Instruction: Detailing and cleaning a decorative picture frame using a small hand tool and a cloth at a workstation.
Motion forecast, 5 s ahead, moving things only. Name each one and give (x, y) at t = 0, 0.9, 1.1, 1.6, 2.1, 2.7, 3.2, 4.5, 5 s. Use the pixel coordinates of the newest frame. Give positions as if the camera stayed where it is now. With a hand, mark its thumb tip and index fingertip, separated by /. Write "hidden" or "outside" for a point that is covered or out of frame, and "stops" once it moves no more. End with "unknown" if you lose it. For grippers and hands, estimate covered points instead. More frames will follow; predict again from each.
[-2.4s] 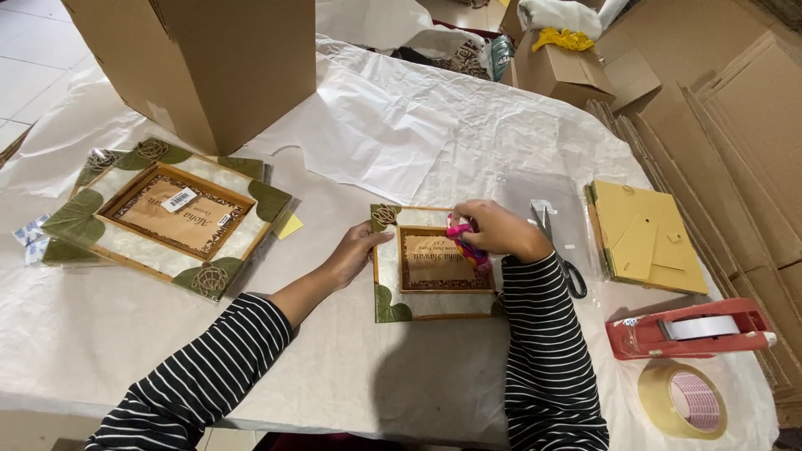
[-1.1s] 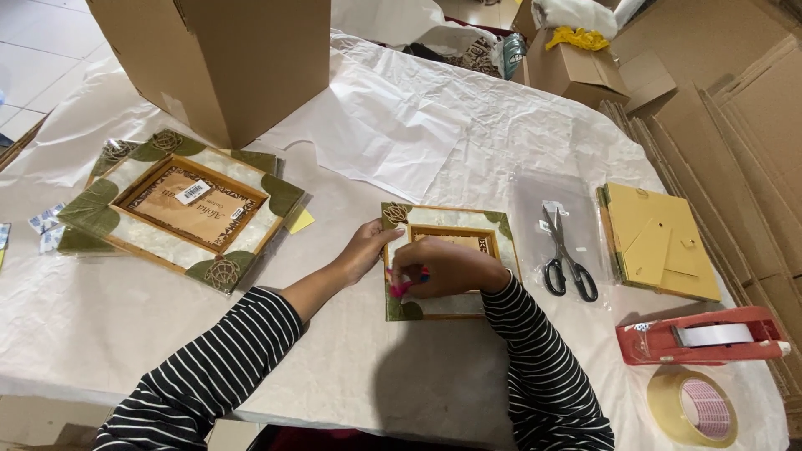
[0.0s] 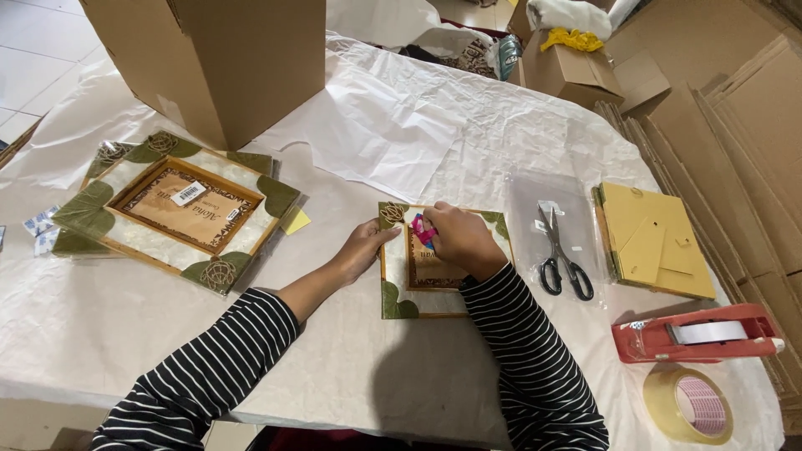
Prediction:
pink multicolored cloth: (425, 232) (423, 269) (440, 253) (465, 240) (466, 248) (423, 257) (449, 270) (479, 249) (471, 274)
right hand: (433, 235)/(425, 223) (434, 277)/(425, 279) (447, 261)/(443, 261) (469, 244)/(471, 246) (469, 250)/(470, 253) (410, 247)/(407, 243) (453, 271)/(446, 269) (478, 245)/(474, 244) (481, 280)/(474, 273)

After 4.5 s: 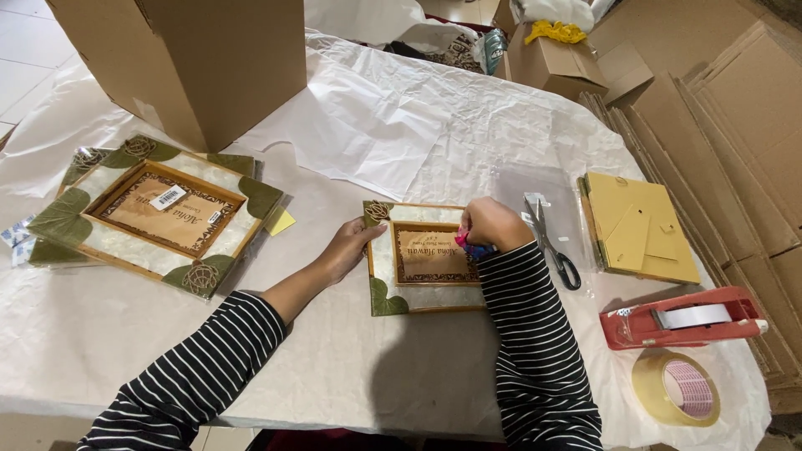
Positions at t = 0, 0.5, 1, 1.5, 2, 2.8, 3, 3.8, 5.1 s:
pink multicolored cloth: (470, 244) (462, 270) (437, 286) (416, 263) (436, 244) (468, 270) (452, 278) (432, 243) (456, 249)
right hand: (469, 240)/(465, 240) (472, 275)/(465, 268) (420, 291)/(411, 278) (399, 254)/(395, 252) (427, 237)/(427, 236) (474, 271)/(470, 263) (454, 284)/(449, 280) (426, 235)/(424, 231) (456, 245)/(457, 243)

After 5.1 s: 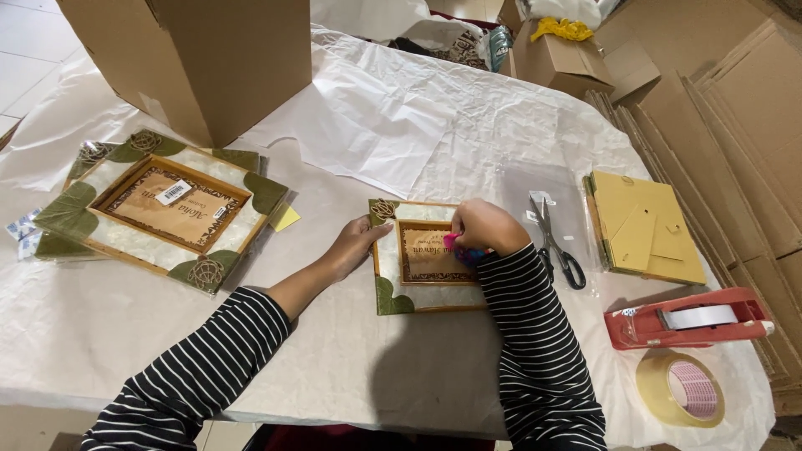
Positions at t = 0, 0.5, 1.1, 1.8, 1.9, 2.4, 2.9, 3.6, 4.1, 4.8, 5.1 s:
pink multicolored cloth: (460, 248) (442, 280) (468, 245) (469, 248) (477, 248) (467, 269) (446, 273) (472, 252) (443, 277) (460, 271) (472, 265)
right hand: (460, 244)/(461, 242) (436, 284)/(433, 278) (466, 241)/(465, 237) (468, 247)/(467, 245) (476, 245)/(473, 241) (468, 273)/(461, 266) (439, 270)/(437, 263) (473, 253)/(471, 247) (440, 283)/(441, 275) (466, 278)/(462, 266) (478, 271)/(477, 255)

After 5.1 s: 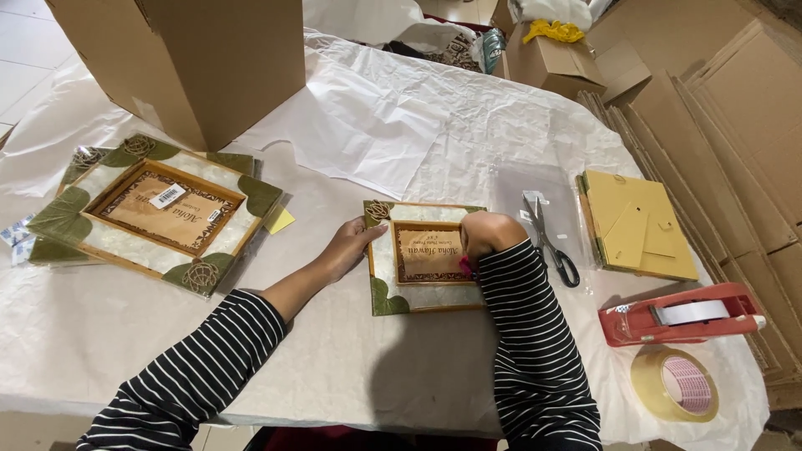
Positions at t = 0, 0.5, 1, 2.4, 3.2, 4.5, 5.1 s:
pink multicolored cloth: (466, 264) (438, 281) (422, 276) (417, 259) (407, 235) (460, 272) (468, 260)
right hand: (472, 271)/(471, 255) (414, 281)/(412, 270) (400, 274)/(402, 268) (405, 255)/(408, 251) (408, 233)/(408, 229) (472, 275)/(464, 265) (470, 265)/(469, 258)

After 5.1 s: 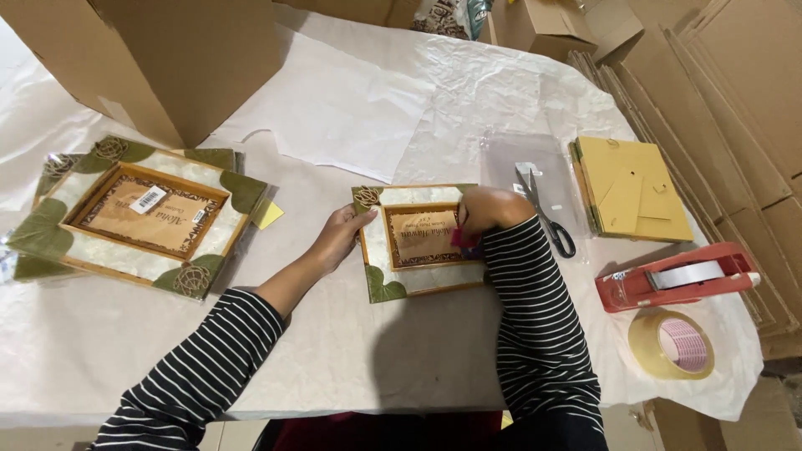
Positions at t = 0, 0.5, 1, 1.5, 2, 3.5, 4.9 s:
pink multicolored cloth: (462, 239) (468, 230) (420, 191) (485, 180) (472, 195) (480, 204) (478, 206)
right hand: (464, 245)/(463, 237) (458, 227)/(459, 221) (396, 239)/(401, 196) (484, 193)/(475, 183) (474, 207)/(465, 206) (477, 215)/(471, 205) (475, 219)/(474, 209)

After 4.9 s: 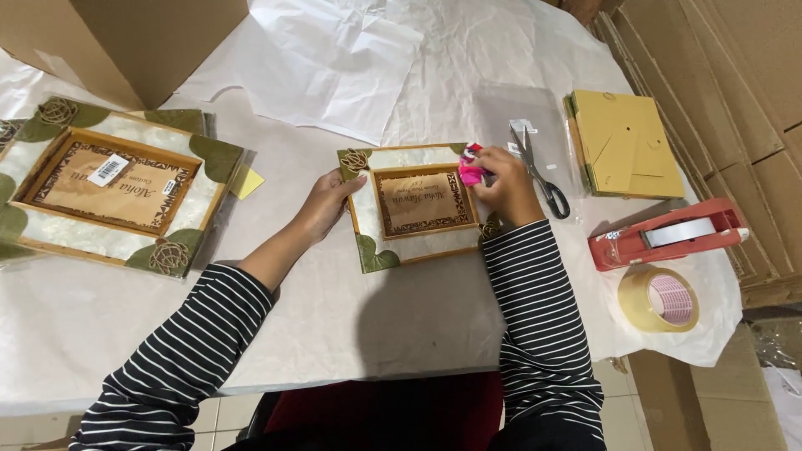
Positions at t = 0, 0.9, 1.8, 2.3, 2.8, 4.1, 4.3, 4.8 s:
pink multicolored cloth: (472, 167) (498, 155) (481, 169) (482, 160) (491, 164) (481, 177) (496, 167) (485, 167)
right hand: (470, 181)/(468, 170) (500, 167)/(494, 150) (484, 176)/(475, 172) (485, 166)/(479, 161) (496, 172)/(490, 166) (473, 178)/(472, 173) (493, 164)/(493, 163) (477, 168)/(476, 164)

